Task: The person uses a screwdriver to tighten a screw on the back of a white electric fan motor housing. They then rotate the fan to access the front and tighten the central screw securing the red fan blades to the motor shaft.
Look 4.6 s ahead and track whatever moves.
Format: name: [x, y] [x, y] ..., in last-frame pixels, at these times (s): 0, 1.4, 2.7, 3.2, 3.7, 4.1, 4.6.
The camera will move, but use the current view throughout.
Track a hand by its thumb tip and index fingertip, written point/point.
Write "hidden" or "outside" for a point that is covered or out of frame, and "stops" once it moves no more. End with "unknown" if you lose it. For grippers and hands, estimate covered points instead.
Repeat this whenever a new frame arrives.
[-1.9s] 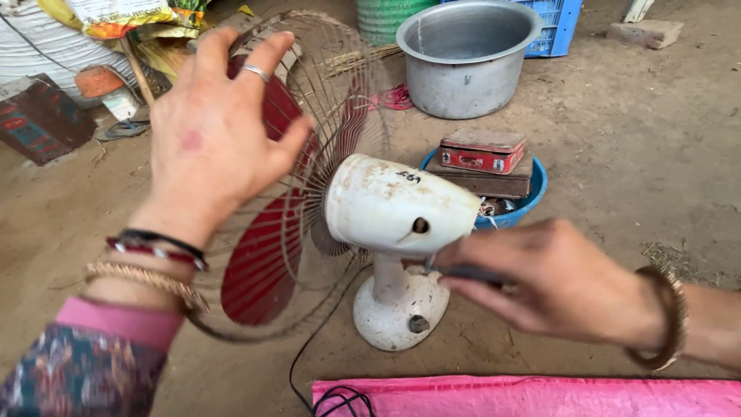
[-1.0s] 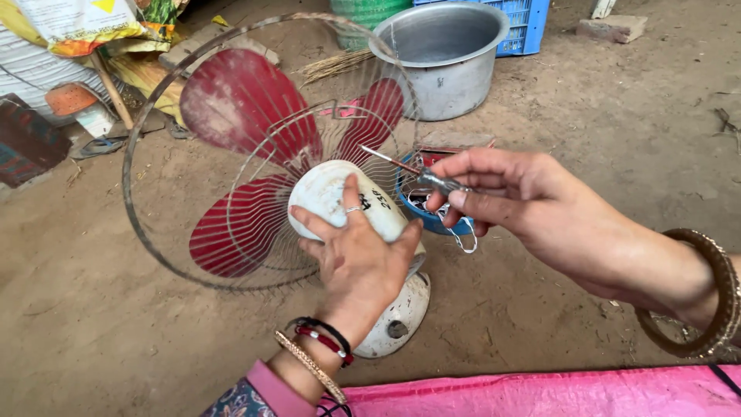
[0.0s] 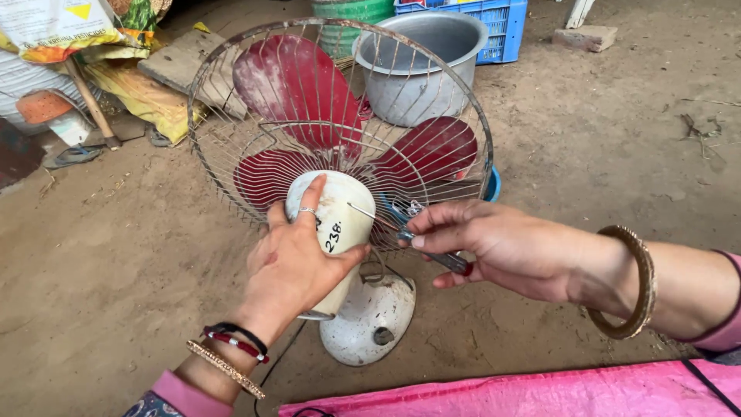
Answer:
white table fan with red blades: [336, 191] [364, 199] [372, 222] [372, 218] [373, 220] [373, 218] [364, 229]
small screwdriver: [415, 241] [424, 269] [467, 112] [398, 123] [391, 140] [404, 176] [418, 145]
left hand: [364, 256]/[313, 172] [352, 262]/[328, 169] [306, 277]/[324, 180] [309, 277]/[326, 180] [310, 277]/[328, 182] [315, 279]/[328, 181] [301, 280]/[334, 183]
right hand: [418, 236]/[409, 237] [430, 279]/[422, 259] [465, 128]/[457, 119] [395, 143]/[394, 96] [391, 153]/[388, 131] [408, 180]/[411, 156] [420, 154]/[427, 130]

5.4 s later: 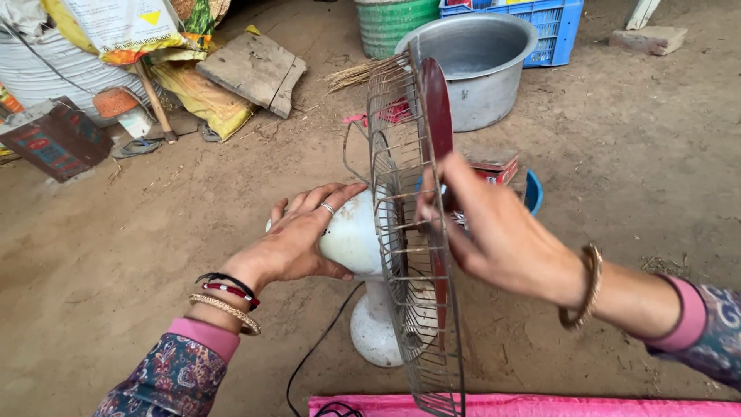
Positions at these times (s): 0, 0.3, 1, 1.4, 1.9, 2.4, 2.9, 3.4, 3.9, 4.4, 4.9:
small screwdriver: [431, 211] [427, 199] [422, 219] [428, 220] [441, 216] [425, 223] [432, 237] [423, 211] [418, 223] [440, 148] [427, 179]
right hand: [428, 215]/[430, 189] [437, 207]/[439, 181] [425, 223]/[438, 204] [434, 214]/[448, 197] [441, 226]/[437, 206] [436, 234]/[436, 216] [433, 253]/[431, 230] [430, 219]/[422, 201] [430, 237]/[426, 218] [432, 151]/[446, 143] [431, 178]/[449, 170]

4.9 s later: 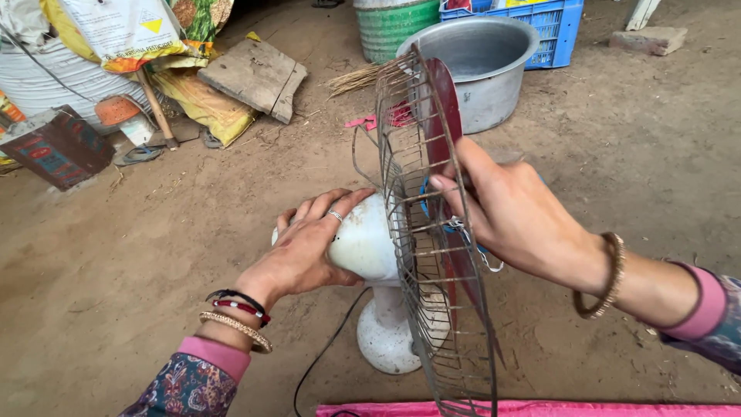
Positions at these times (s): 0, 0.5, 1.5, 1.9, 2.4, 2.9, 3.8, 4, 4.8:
small screwdriver: [434, 183] [468, 219] [426, 227] [426, 220] [429, 213] [427, 216] [426, 212] stops
right hand: [439, 183]/[456, 174] [471, 226]/[478, 213] [434, 230]/[438, 210] [441, 234]/[442, 209] [451, 219]/[445, 198] [441, 225]/[437, 202] [437, 212]/[452, 193] [433, 215]/[438, 198] [436, 216]/[451, 194]

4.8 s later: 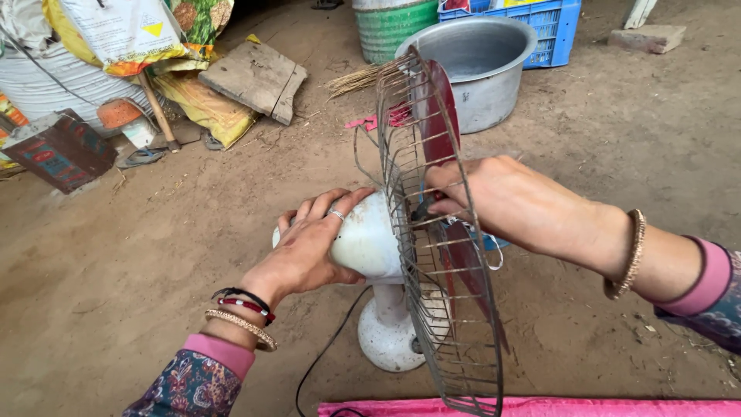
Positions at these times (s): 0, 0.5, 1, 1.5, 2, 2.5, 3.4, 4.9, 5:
small screwdriver: [425, 206] [427, 207] [424, 209] [426, 203] [425, 204] [436, 170] [444, 196] [426, 209] [425, 209]
right hand: [432, 214]/[447, 192] [431, 206]/[447, 182] [424, 206]/[445, 191] [437, 207]/[445, 189] [429, 198]/[449, 188] [459, 164]/[448, 141] [471, 199]/[455, 176] [443, 213]/[444, 193] [436, 210]/[450, 191]

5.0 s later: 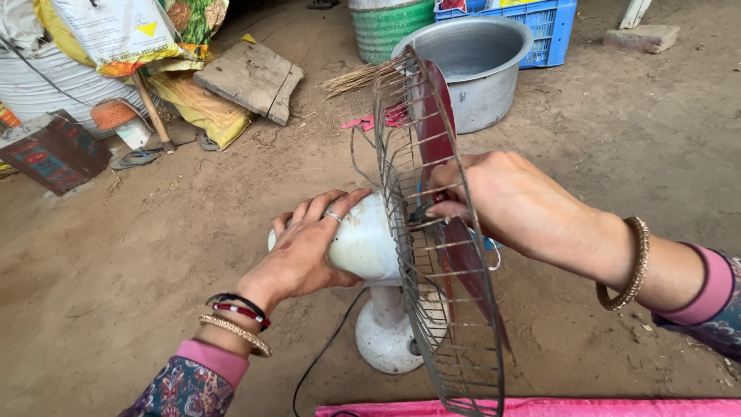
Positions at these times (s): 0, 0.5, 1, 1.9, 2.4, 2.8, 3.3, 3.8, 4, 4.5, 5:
right hand: [435, 213]/[448, 194] [424, 210]/[458, 195] [438, 218]/[437, 191] [440, 200]/[426, 185] [440, 205]/[456, 193] [450, 212]/[431, 192] [432, 201]/[450, 185] [446, 208]/[430, 189] [435, 202]/[447, 191] [435, 200]/[423, 178] [428, 193]/[453, 181]

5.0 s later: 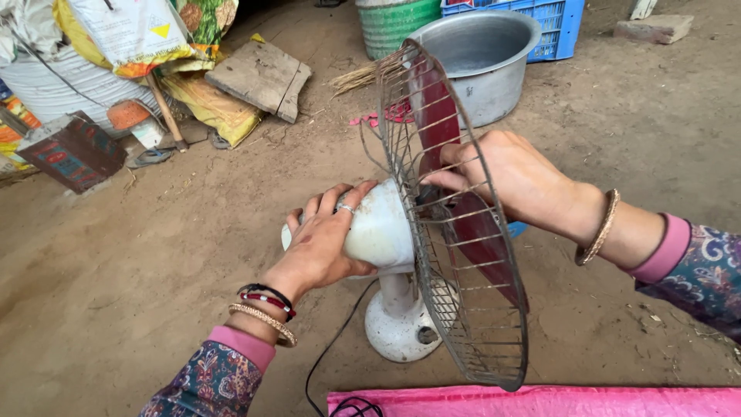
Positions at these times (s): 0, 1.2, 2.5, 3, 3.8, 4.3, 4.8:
white table fan with red blades: [409, 221] [395, 229] [400, 227] [400, 229] [401, 229] [404, 234] [416, 231]
small screwdriver: [428, 193] [450, 180] [448, 198] [464, 173] [466, 193] [467, 261] [472, 283]
left hand: [372, 279]/[372, 183] [357, 284]/[378, 187] [346, 276]/[371, 194] [347, 275]/[373, 195] [345, 276]/[374, 190] [344, 269]/[368, 194] [478, 190]/[437, 71]
right hand: [430, 181]/[455, 170] [470, 196]/[464, 166] [466, 207]/[464, 188] [466, 187]/[476, 167] [491, 206]/[477, 179] [523, 282]/[470, 260] [514, 299]/[497, 275]

